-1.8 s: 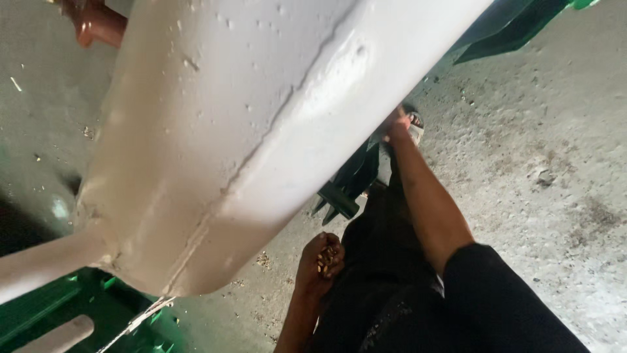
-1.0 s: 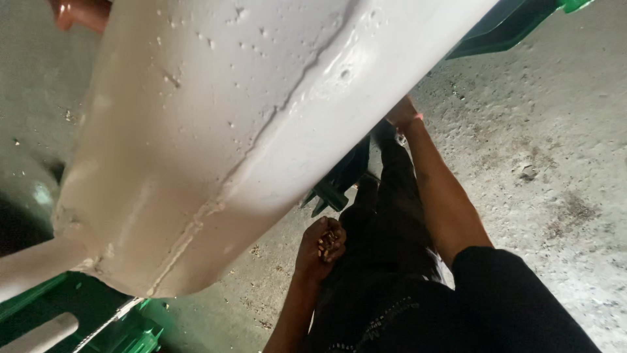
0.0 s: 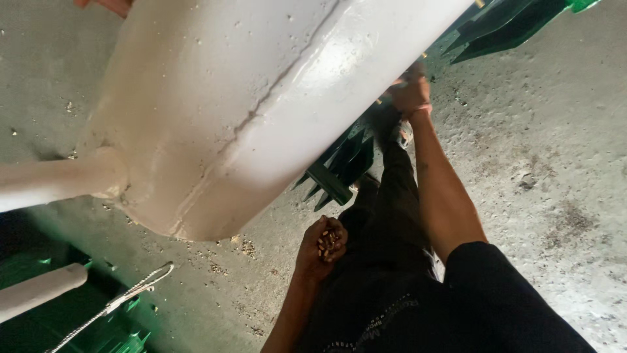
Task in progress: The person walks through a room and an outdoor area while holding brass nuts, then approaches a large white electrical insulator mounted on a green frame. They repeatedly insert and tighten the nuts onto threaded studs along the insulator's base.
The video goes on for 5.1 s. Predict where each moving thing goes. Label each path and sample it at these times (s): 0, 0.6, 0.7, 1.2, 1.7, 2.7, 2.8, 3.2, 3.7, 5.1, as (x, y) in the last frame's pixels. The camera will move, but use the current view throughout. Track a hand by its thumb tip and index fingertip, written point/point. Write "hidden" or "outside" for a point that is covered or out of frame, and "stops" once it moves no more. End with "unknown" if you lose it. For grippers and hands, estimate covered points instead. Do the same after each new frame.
handful of brass nuts: (329, 243) (326, 248) (327, 244) (336, 245) (338, 241) (330, 228) (333, 226) (341, 235) (342, 237) (320, 233)
brass nut: hidden hidden hidden hidden hidden hidden hidden hidden (339, 226) (373, 108)
left hand: (321, 217)/(335, 226) (316, 221)/(331, 230) (319, 220)/(333, 229) (327, 219)/(340, 229) (330, 217)/(342, 224) (308, 198)/(339, 208) (310, 196)/(344, 206) (321, 201)/(346, 220) (335, 209)/(347, 221) (309, 206)/(327, 215)
right hand: (389, 84)/(410, 66) (362, 108)/(376, 88) (359, 112)/(373, 92) (381, 133)/(382, 101) (371, 124)/(377, 94) (369, 144)/(373, 125) (350, 189)/(352, 177) (335, 235)/(332, 218) (337, 230)/(341, 224) (371, 112)/(377, 105)

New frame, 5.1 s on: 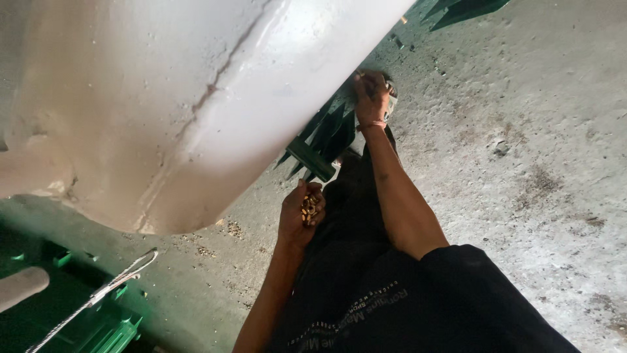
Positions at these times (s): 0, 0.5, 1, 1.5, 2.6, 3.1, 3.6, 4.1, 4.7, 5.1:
handful of brass nuts: (311, 208) (310, 206) (310, 208) (311, 210) (310, 210) (309, 212) (312, 213) (314, 218) stops
left hand: (298, 181)/(317, 189) (297, 178)/(316, 186) (298, 180)/(317, 188) (298, 182)/(316, 190) (299, 183)/(316, 192) (297, 185)/(315, 193) (301, 186)/(318, 196) (305, 190)/(321, 199) stops
right hand: (356, 79)/(362, 72) (363, 76)/(359, 76) (355, 74)/(360, 67) (346, 113)/(355, 83) (346, 87)/(348, 65) (346, 90)/(348, 69) (347, 87)/(349, 67) (347, 87)/(349, 67) (344, 85)/(346, 67) (349, 109)/(351, 93)

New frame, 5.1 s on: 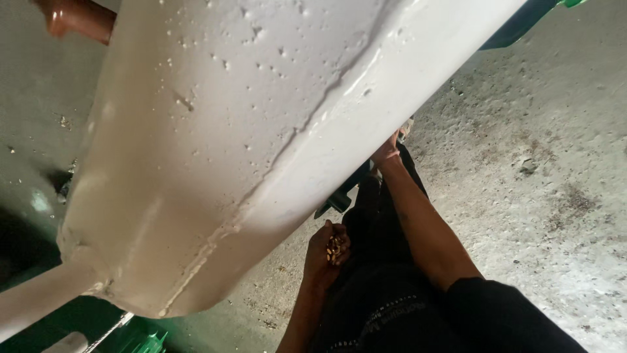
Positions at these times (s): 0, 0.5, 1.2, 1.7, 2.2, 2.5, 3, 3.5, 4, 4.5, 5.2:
handful of brass nuts: (335, 249) (334, 247) (329, 254) (323, 261) (321, 268) (316, 276) (310, 278) (312, 270) (314, 270) (317, 263) (310, 264)
left hand: (325, 222)/(341, 229) (324, 219)/(340, 227) (320, 227)/(334, 236) (310, 237)/(325, 244) (309, 243)/(326, 250) (302, 251)/(319, 256) (295, 255)/(311, 260) (296, 247)/(313, 251) (300, 246)/(316, 251) (302, 240)/(317, 244) (294, 242)/(311, 244)
right hand: (367, 131)/(369, 115) (368, 122)/(369, 107) (380, 110)/(381, 96) (395, 101)/(394, 88) (406, 89)/(405, 75) (399, 93)/(399, 86) (407, 83)/(415, 77) (379, 93)/(386, 84) (372, 106)/(378, 95) (371, 91)/(378, 77) (372, 92)/(378, 74)

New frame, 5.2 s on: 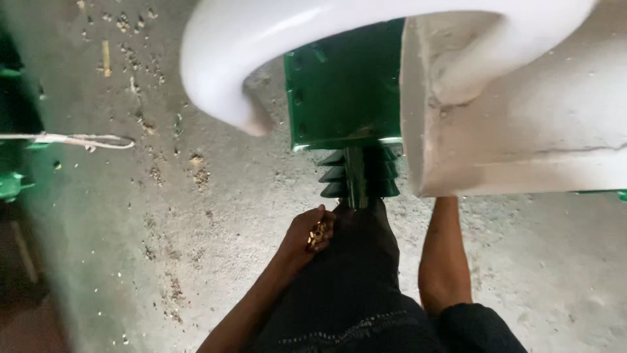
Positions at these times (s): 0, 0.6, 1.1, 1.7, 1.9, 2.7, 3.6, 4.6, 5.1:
handful of brass nuts: (318, 234) (313, 234) (305, 226) (231, 190) (197, 175) outside outside outside outside
left hand: (320, 207)/(331, 220) (314, 207)/(325, 220) (294, 193)/(318, 211) (227, 159)/(247, 181) (192, 140)/(213, 158) outside outside outside outside
right hand: (440, 148)/(455, 140) (432, 149)/(450, 141) (456, 138)/(479, 133) (280, 184)/(285, 182) (180, 164)/(188, 149) outside outside outside outside

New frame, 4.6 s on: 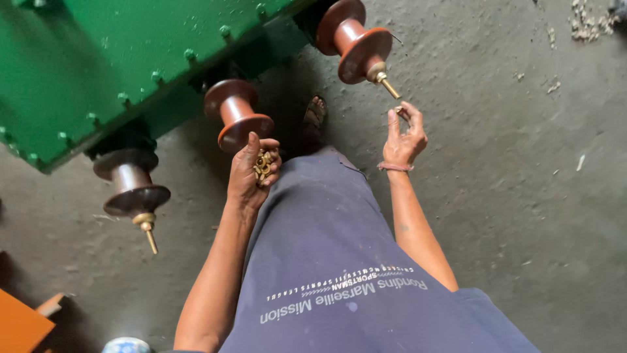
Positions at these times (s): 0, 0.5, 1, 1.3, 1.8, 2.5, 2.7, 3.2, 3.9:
handful of brass nuts: (264, 167) (260, 161) (270, 164) (274, 164) (275, 173) (282, 172) (283, 172) (287, 171) (288, 164)
brass nut: (399, 109) (395, 101) (386, 104) (386, 105) (387, 100) (387, 100) (387, 100) (379, 92) (381, 94)
left hand: (250, 135)/(274, 145) (249, 129)/(272, 141) (261, 131)/(281, 145) (263, 134)/(284, 147) (263, 141)/(284, 153) (270, 142)/(292, 153) (271, 141)/(293, 152) (276, 140)/(298, 152) (276, 135)/(299, 144)
right hand: (390, 110)/(402, 103) (388, 103)/(401, 96) (395, 91)/(380, 114) (367, 130)/(384, 118) (369, 128)/(381, 126) (396, 88)/(413, 86) (392, 89)/(406, 85) (387, 89)/(415, 75) (390, 82)/(417, 66)

